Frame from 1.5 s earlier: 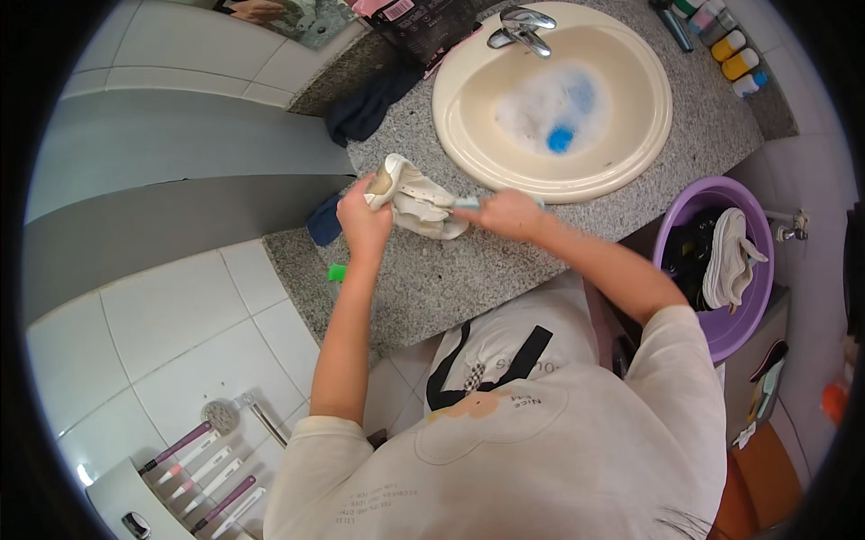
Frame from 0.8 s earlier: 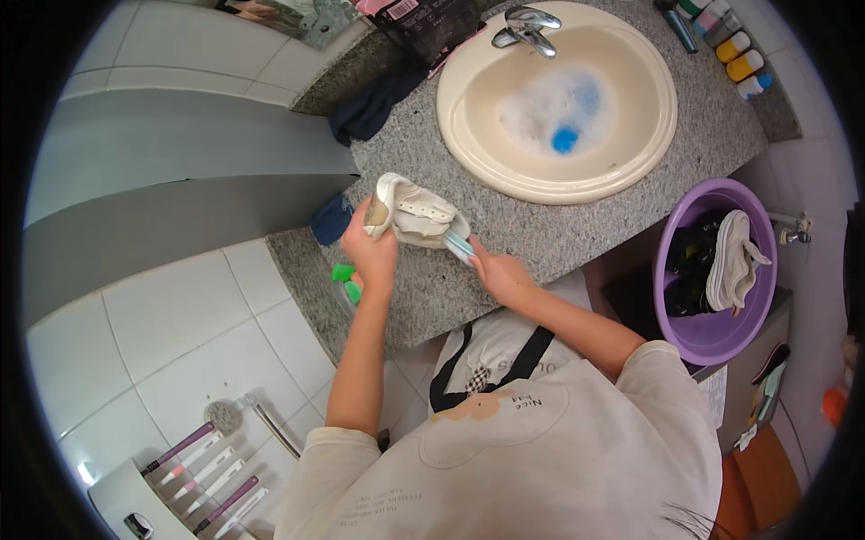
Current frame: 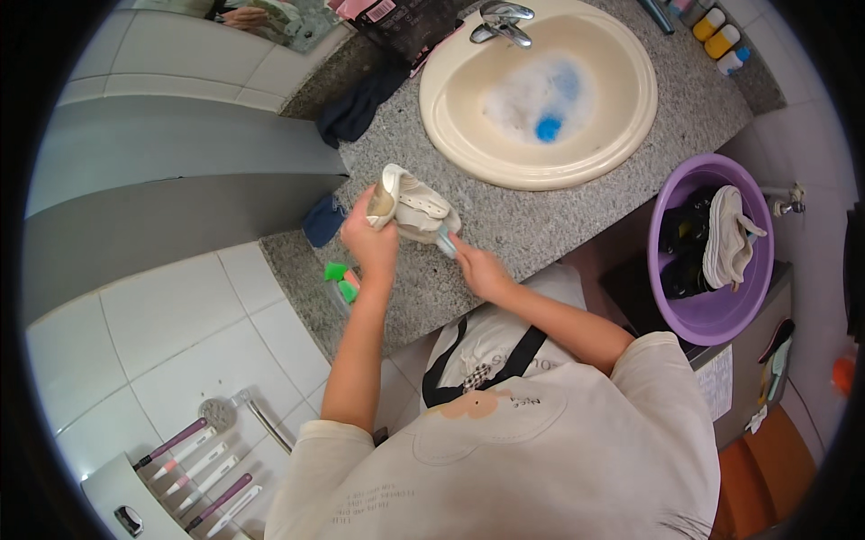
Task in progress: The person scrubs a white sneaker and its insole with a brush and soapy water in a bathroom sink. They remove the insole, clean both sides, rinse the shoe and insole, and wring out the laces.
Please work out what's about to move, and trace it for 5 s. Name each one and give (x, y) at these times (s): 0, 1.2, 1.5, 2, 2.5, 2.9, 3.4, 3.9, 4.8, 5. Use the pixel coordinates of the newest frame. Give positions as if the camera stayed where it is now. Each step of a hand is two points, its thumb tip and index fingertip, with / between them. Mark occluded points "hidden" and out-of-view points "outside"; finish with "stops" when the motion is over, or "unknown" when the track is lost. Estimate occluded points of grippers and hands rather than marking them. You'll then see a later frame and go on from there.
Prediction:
white sneaker: (414, 205) (409, 205) (414, 206) (415, 205) (418, 204) (424, 206) (417, 206) (404, 204) (469, 148) (515, 102)
light blue scrub brush: (456, 252) (479, 224) (461, 194) (451, 266) (479, 227) (483, 222) (449, 260) (502, 221) (483, 198) (483, 198)
left hand: (383, 206)/(374, 183) (380, 207)/(372, 186) (390, 205)/(384, 182) (390, 199)/(382, 180) (392, 202)/(386, 181) (396, 208)/(389, 186) (394, 213)/(383, 190) (378, 200)/(359, 190) (417, 113)/(351, 88) (522, 185)/(486, 91)
right hand: (451, 257)/(445, 235) (485, 239)/(462, 224) (475, 206)/(442, 204) (453, 249)/(441, 244) (491, 237)/(462, 223) (492, 236)/(463, 219) (445, 238)/(437, 244) (519, 245)/(504, 214) (562, 201)/(533, 124) (579, 194)/(575, 111)

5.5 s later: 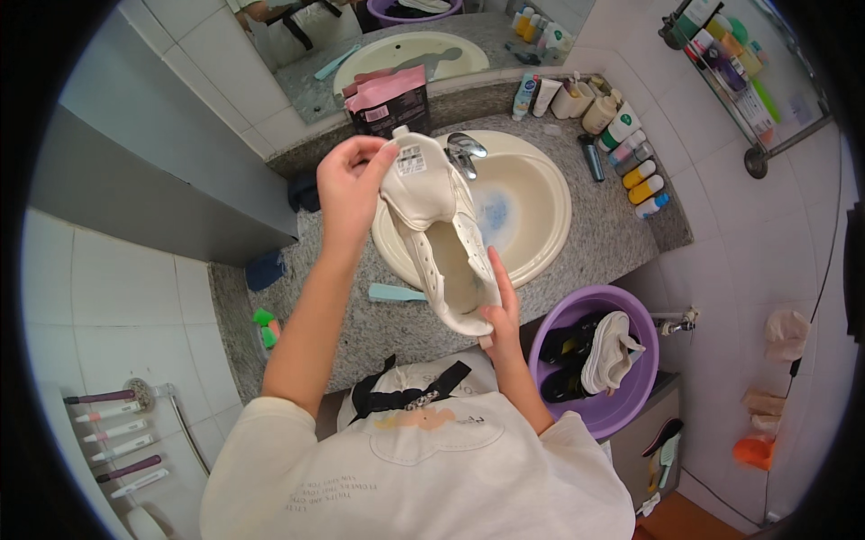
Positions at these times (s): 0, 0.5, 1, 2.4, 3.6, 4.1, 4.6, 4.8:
white sneaker: (438, 236) (461, 228) (422, 229) (427, 226) (404, 232) (438, 226) (432, 229) (438, 233)
light blue scrub brush: (403, 293) (403, 293) (403, 293) (403, 293) (456, 259) (421, 253) (512, 244) (498, 237)
left hand: (398, 149)/(394, 150) (433, 161)/(396, 125) (413, 238)/(406, 217) (365, 199)/(354, 173) (357, 267)/(343, 253) (467, 255)/(467, 218) (420, 240)/(412, 218) (422, 248)/(415, 220)
right hand: (485, 310)/(489, 252) (489, 310)/(498, 254) (444, 313)/(502, 253) (450, 290)/(500, 231) (465, 279)/(463, 260) (443, 279)/(441, 271) (519, 254)/(519, 244) (501, 244)/(504, 233)

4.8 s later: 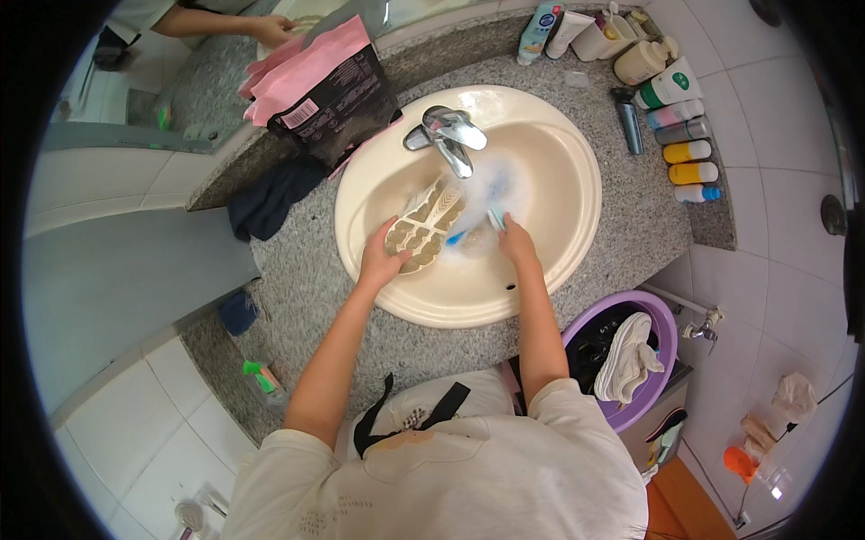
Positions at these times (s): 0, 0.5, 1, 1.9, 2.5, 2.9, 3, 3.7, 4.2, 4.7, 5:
white sneaker: (424, 225) (425, 229) (417, 248) (391, 255) (406, 210) (422, 202) (426, 201) (462, 197) stops
light blue scrub brush: (500, 223) (484, 198) (488, 219) (602, 243) (602, 243) (602, 243) (602, 243) (602, 243) (602, 243) (602, 233) (614, 230)
gray and blue insole: (480, 213) (480, 213) (480, 213) (480, 213) (443, 252) (484, 223) (473, 233) (461, 247) (510, 239) (337, 300) (338, 297)
left hand: (407, 253)/(392, 217) (408, 255)/(396, 222) (404, 280)/(399, 243) (355, 248)/(356, 234) (367, 207)/(367, 195) (381, 198)/(379, 185) (390, 198)/(387, 185) (438, 250)/(440, 231) (445, 242)/(444, 223) (317, 277)/(320, 266) (323, 289)/(301, 268)
right hand: (504, 229)/(508, 211) (490, 204)/(488, 187) (498, 232)/(503, 211) (544, 233)/(569, 197) (462, 252)/(459, 242) (443, 234)/(442, 210) (437, 246)/(436, 225) (473, 242)/(462, 227) (554, 225)/(551, 210) (601, 253)/(620, 239) (599, 244)/(609, 237)

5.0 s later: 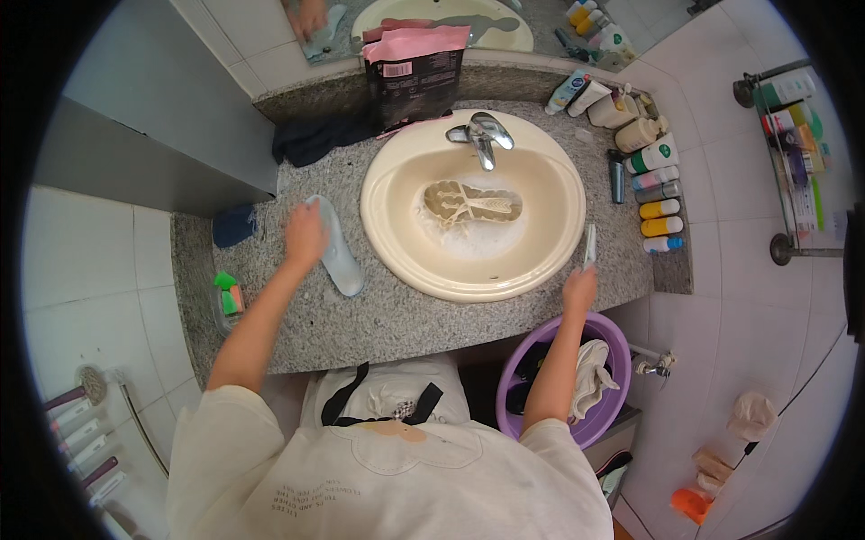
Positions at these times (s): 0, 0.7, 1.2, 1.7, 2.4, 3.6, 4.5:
light blue scrub brush: (589, 259) hidden hidden hidden (505, 253) (488, 246) (333, 229)
right hand: (575, 269)/(583, 267) (460, 217)/(460, 211) (472, 214)/(469, 195) (494, 208)/(500, 194) (515, 258)/(517, 261) (492, 259)/(492, 246) (340, 258)/(342, 234)

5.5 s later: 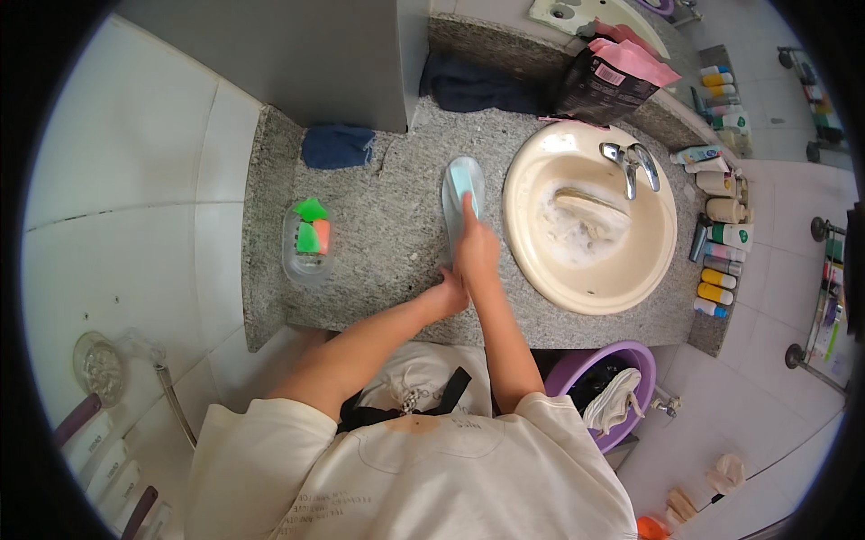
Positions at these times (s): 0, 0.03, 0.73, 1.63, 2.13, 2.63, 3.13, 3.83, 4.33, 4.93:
light blue scrub brush: (465, 193) (466, 206) (473, 191) (475, 231) (486, 261) (467, 207) (474, 250) (473, 221) (477, 253) (465, 200)
right hand: (470, 243)/(474, 205) (469, 247)/(473, 210) (471, 230)/(479, 203) (473, 256)/(478, 225) (491, 272)/(508, 244) (470, 241)/(476, 206) (478, 277)/(479, 247) (478, 250)/(480, 220) (478, 277)/(481, 246) (467, 233)/(471, 202)

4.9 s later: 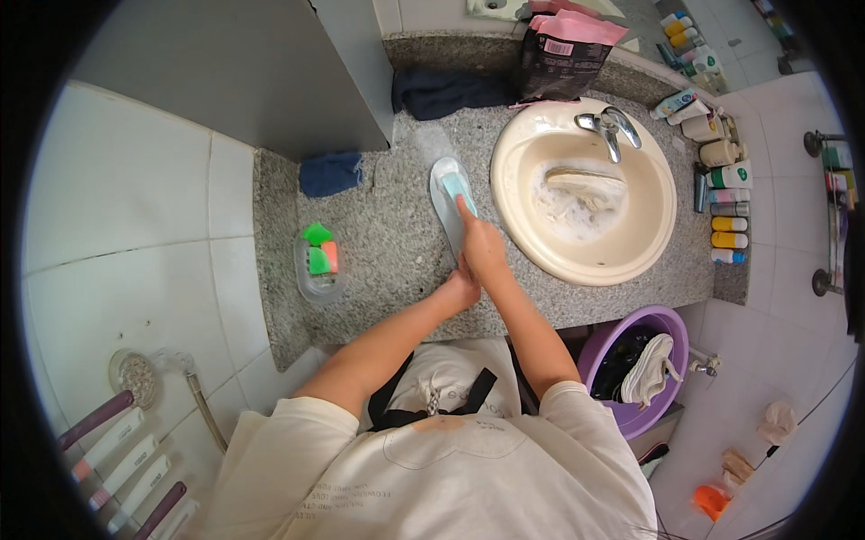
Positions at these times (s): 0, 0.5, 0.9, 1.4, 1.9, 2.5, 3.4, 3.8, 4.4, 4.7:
light blue scrub brush: (461, 200) (472, 225) (472, 234) (610, 237) (577, 250) (484, 257) (466, 201) (469, 206) (481, 260) (467, 219)
left hand: (475, 284)/(480, 268) (474, 279)/(479, 261) (466, 283)/(478, 263) (462, 282)/(461, 267) (456, 279)/(462, 259) (467, 282)/(470, 267) (474, 284)/(478, 265) (476, 282)/(482, 263) (467, 281)/(473, 263) (464, 279)/(470, 259)
right hand: (468, 231)/(467, 201) (477, 251)/(475, 224) (481, 239)/(488, 216) (611, 253)/(614, 243) (575, 237)/(563, 241) (496, 282)/(491, 257) (476, 226)/(472, 199) (477, 231)/(475, 202) (494, 284)/(486, 258) (479, 239)/(472, 213)

